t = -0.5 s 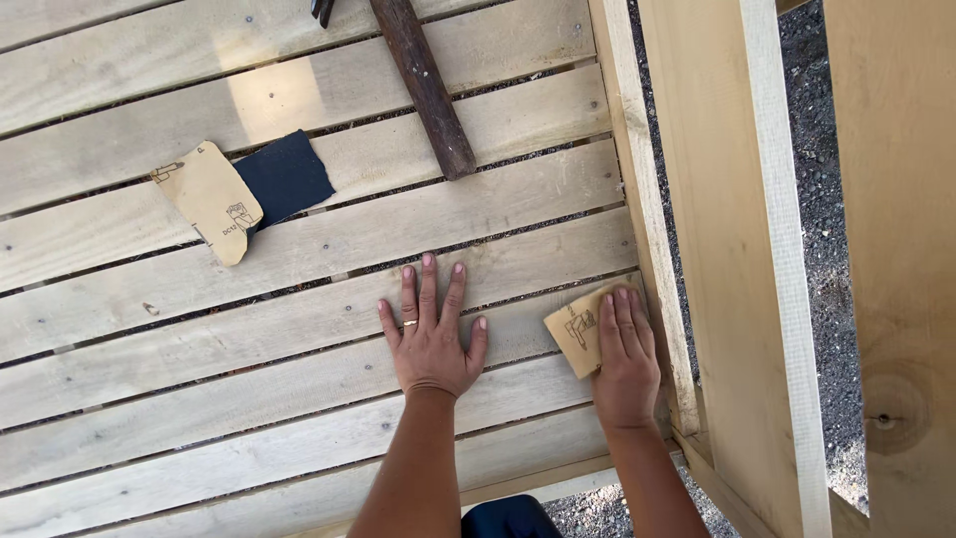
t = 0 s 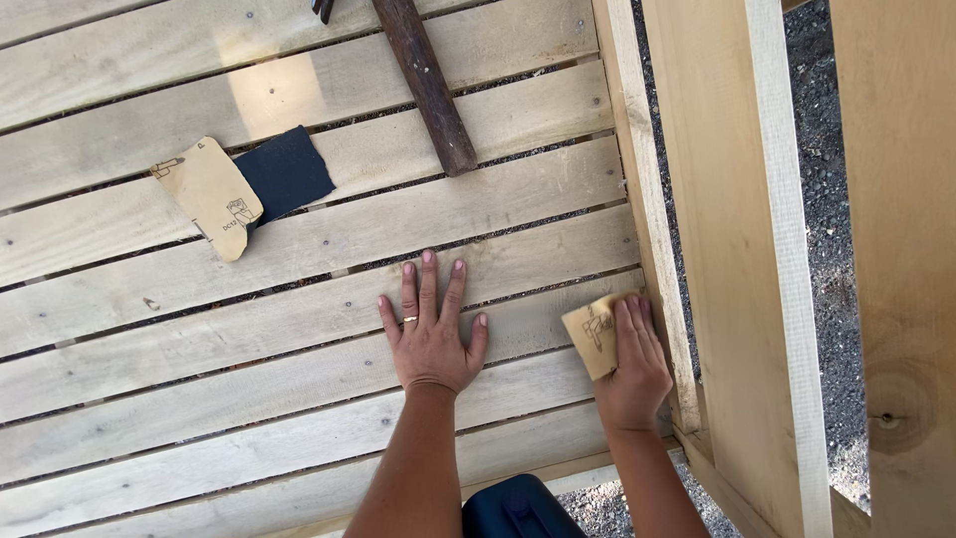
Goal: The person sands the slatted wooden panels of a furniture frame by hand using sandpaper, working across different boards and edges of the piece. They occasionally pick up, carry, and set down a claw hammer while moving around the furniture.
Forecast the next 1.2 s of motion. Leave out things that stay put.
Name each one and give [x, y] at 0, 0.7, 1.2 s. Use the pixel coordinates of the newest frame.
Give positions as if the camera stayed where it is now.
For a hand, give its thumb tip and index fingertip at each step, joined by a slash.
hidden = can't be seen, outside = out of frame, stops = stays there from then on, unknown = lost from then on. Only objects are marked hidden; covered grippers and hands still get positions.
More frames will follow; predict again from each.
folded tan sandpaper: [600, 332] [511, 273] [576, 246]
left hand: [484, 311]/[463, 256] [482, 314]/[434, 254] [485, 312]/[439, 254]
right hand: [614, 330]/[628, 293] [517, 272]/[493, 233] [575, 256]/[584, 205]

